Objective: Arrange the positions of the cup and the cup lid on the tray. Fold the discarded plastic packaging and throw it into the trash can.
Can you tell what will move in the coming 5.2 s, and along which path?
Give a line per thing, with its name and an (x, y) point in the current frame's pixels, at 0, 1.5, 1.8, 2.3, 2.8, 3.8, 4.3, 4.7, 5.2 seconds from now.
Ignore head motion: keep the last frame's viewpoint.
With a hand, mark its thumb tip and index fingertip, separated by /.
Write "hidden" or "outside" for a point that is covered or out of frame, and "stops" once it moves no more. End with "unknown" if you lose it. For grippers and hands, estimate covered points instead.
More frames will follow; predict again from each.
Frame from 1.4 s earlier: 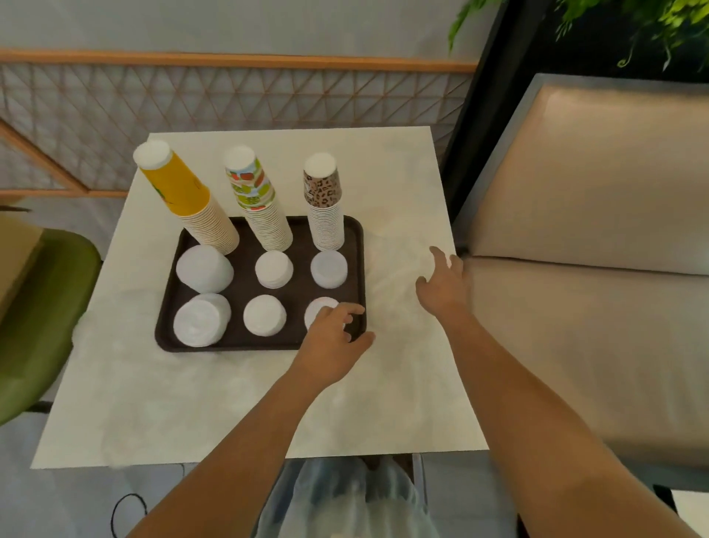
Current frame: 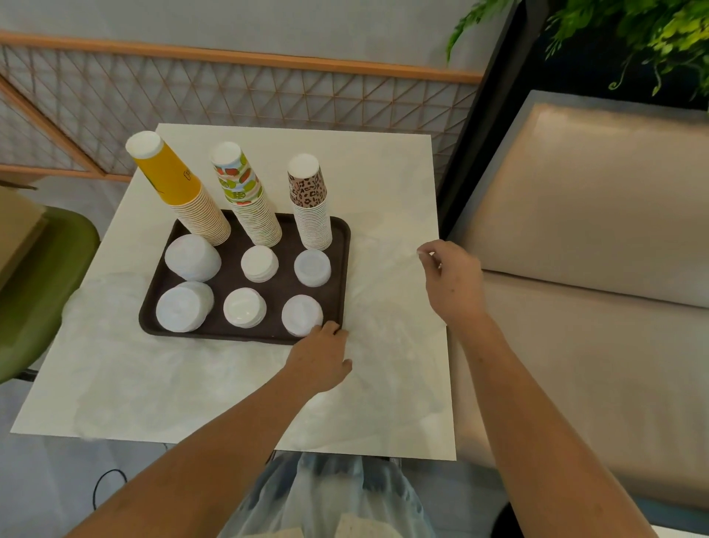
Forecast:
clear plastic bag: (388, 311) (391, 329) (390, 333) (368, 312) (287, 341) (183, 319) (206, 320) (178, 341) (193, 334)
left hand: (351, 355)/(344, 328) (373, 354)/(368, 312) (386, 351)/(363, 345) (354, 300)/(341, 292) (224, 285)/(237, 268) (157, 327)/(184, 311) (169, 317)/(182, 298) (108, 287)/(116, 307) (177, 273)/(194, 277)
right hand: (428, 253)/(422, 255) (411, 352)/(424, 341) (410, 323)/(409, 315) (400, 323)/(391, 319) (345, 308)/(367, 254) (248, 264)/(245, 255) (225, 329)/(227, 309) (216, 317)/(205, 316) (226, 361)/(186, 351)

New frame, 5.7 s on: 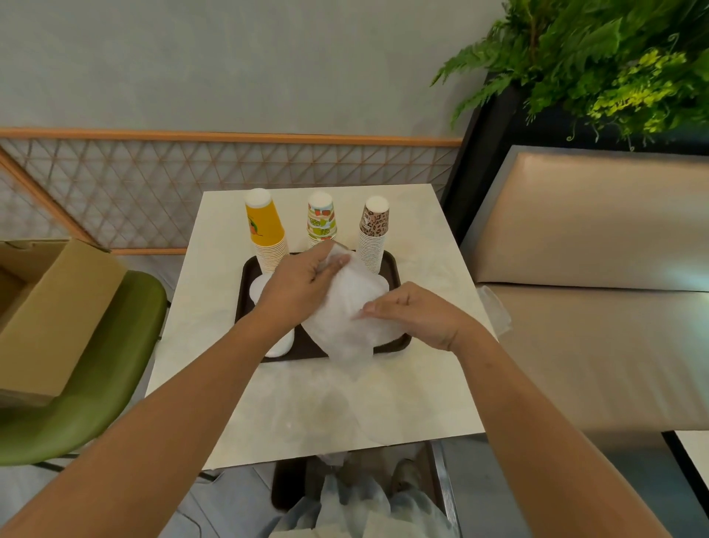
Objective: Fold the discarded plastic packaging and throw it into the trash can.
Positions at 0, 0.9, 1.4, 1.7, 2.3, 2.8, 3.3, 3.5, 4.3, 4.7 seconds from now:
clear plastic bag: (349, 307) (349, 349) (330, 426) (314, 482) (308, 500) (310, 470) (312, 478) stops
left hand: (343, 256)/(339, 265) (325, 348)/(316, 342) (305, 443)/(281, 438) (270, 523)/(265, 510) (271, 532)/(273, 527) (285, 495)/(284, 490) (289, 512)/(280, 496) (277, 522)/(266, 498) (299, 450)/(275, 423) (290, 410)/(281, 414)
right hand: (362, 303)/(353, 313) (379, 340)/(374, 332) (377, 444)/(380, 438) (353, 509)/(350, 505) (327, 522)/(325, 514) (325, 477)/(321, 475) (316, 494)/(317, 474) (309, 500)/(308, 483) (365, 441)/(356, 430) (393, 395)/(384, 378)

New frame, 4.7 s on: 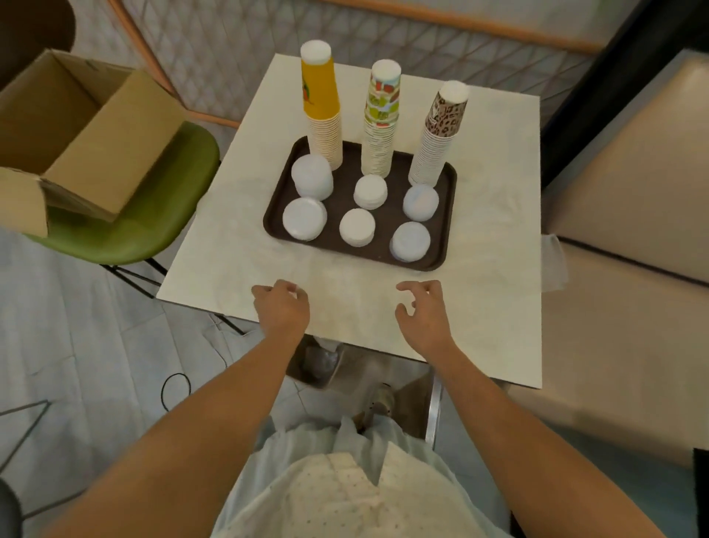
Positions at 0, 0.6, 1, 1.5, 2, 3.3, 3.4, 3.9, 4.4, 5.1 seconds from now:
clear plastic bag: (349, 297) (338, 270) (336, 198) (365, 216) (361, 201) (367, 202) (374, 204) (373, 183) (317, 218) (272, 272)
left hand: (300, 289)/(291, 290) (330, 235)/(329, 237) (306, 150)/(307, 151) (338, 177)/(346, 162) (319, 121)/(341, 107) (396, 121)/(373, 123) (406, 126)/(388, 98) (359, 173)/(366, 167) (221, 160)/(263, 184) (195, 250)/(204, 253)
right hand: (401, 308)/(397, 290) (337, 273)/(372, 212) (356, 192)/(344, 193) (383, 199)/(376, 178) (406, 186)/(408, 172) (397, 171)/(386, 156) (384, 178)/(375, 178) (406, 176)/(396, 160) (330, 212)/(319, 207) (220, 295)/(204, 308)

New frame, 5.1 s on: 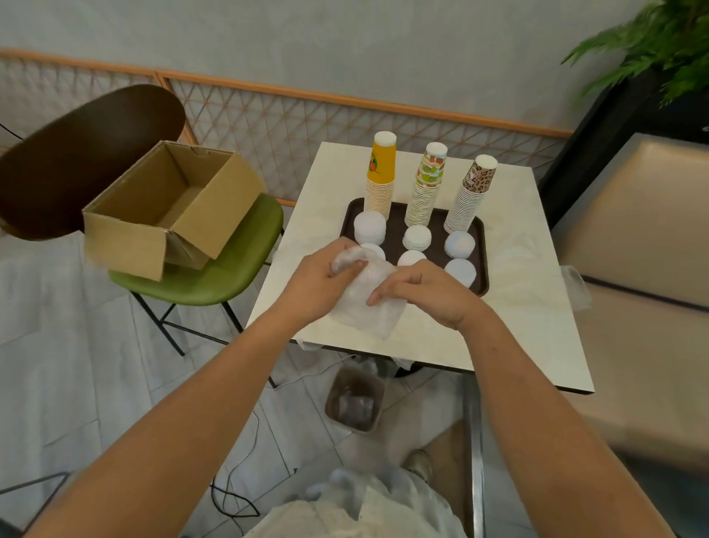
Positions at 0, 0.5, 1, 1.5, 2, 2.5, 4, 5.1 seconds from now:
clear plastic bag: (368, 294) (354, 322) (369, 354) (382, 408) (361, 405) (359, 397) (349, 396) (349, 396)
left hand: (361, 258)/(362, 262) (334, 293)/(337, 296) (350, 335)/(354, 347) (369, 418)/(341, 395) (350, 410)/(344, 405) (357, 411)/(337, 407) (297, 315)/(270, 305) (280, 262)/(279, 225)
right hand: (381, 289)/(369, 299) (361, 335)/(360, 328) (387, 358)/(385, 359) (407, 411)/(409, 399) (378, 408)/(373, 402) (366, 415)/(369, 395) (361, 290)/(348, 281) (306, 244)/(297, 255)

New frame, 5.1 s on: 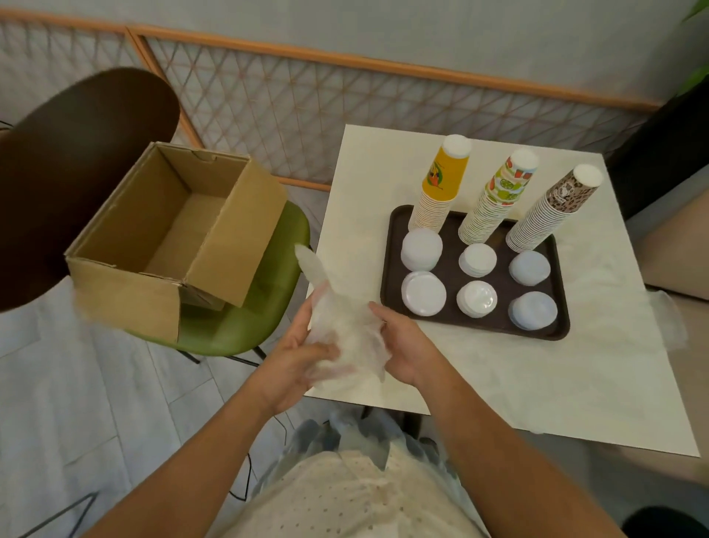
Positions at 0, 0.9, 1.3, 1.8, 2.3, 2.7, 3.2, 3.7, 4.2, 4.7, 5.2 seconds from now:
clear plastic bag: (343, 327) (360, 329) (379, 259) (389, 284) (361, 295) (352, 263) (368, 275) (417, 269) (422, 266) (451, 237) (438, 268)
left hand: (342, 348)/(333, 290) (330, 296)/(341, 280) (330, 244)/(350, 230) (319, 231)/(348, 235) (374, 208)/(382, 208) (377, 169)/(382, 161) (436, 205)/(449, 162) (423, 240)/(439, 261) (428, 251)/(427, 244) (440, 240)/(451, 211) (448, 201)/(440, 231)
right hand: (366, 306)/(350, 314) (383, 289)/(377, 295) (408, 255)/(404, 235) (440, 272)/(434, 273) (430, 241)/(399, 230) (387, 267)/(371, 283) (402, 258)/(394, 244) (442, 254)/(430, 239) (452, 283)/(443, 263) (499, 248)/(485, 226) (517, 266)/(478, 262)

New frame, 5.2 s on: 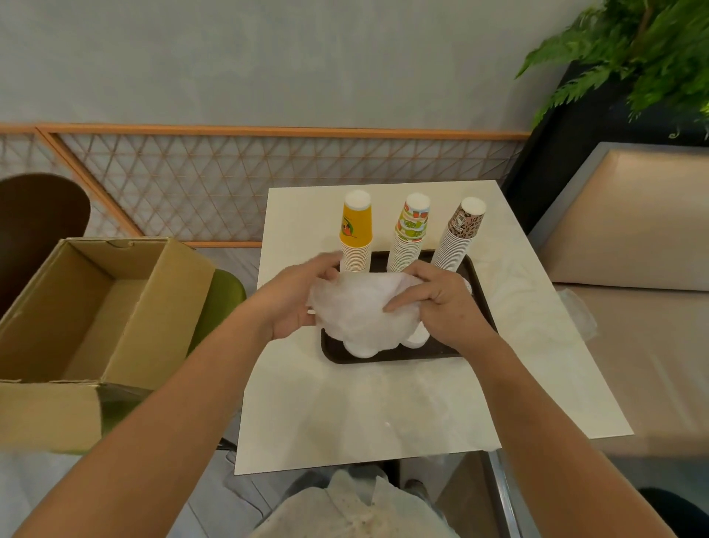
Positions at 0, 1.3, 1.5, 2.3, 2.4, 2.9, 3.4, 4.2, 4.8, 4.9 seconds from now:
clear plastic bag: (366, 311) (337, 275) (333, 287) (351, 305) (353, 312) (343, 309) (336, 313) (373, 335) (474, 390) (475, 412)
left hand: (342, 256)/(345, 282) (340, 208)/(336, 215) (353, 222)/(348, 228) (353, 301)/(355, 296) (353, 305)/(356, 295) (310, 268)/(339, 280) (344, 269)/(346, 275) (365, 288)/(362, 295) (470, 394)/(454, 381) (471, 413)/(443, 399)
right hand: (419, 300)/(382, 305) (382, 324)/(367, 337) (407, 285)/(388, 277) (367, 296)/(360, 294) (375, 304)/(360, 293) (383, 306)/(352, 303) (345, 310)/(324, 319) (394, 349)/(390, 350) (501, 389)/(501, 389) (503, 404)/(500, 403)

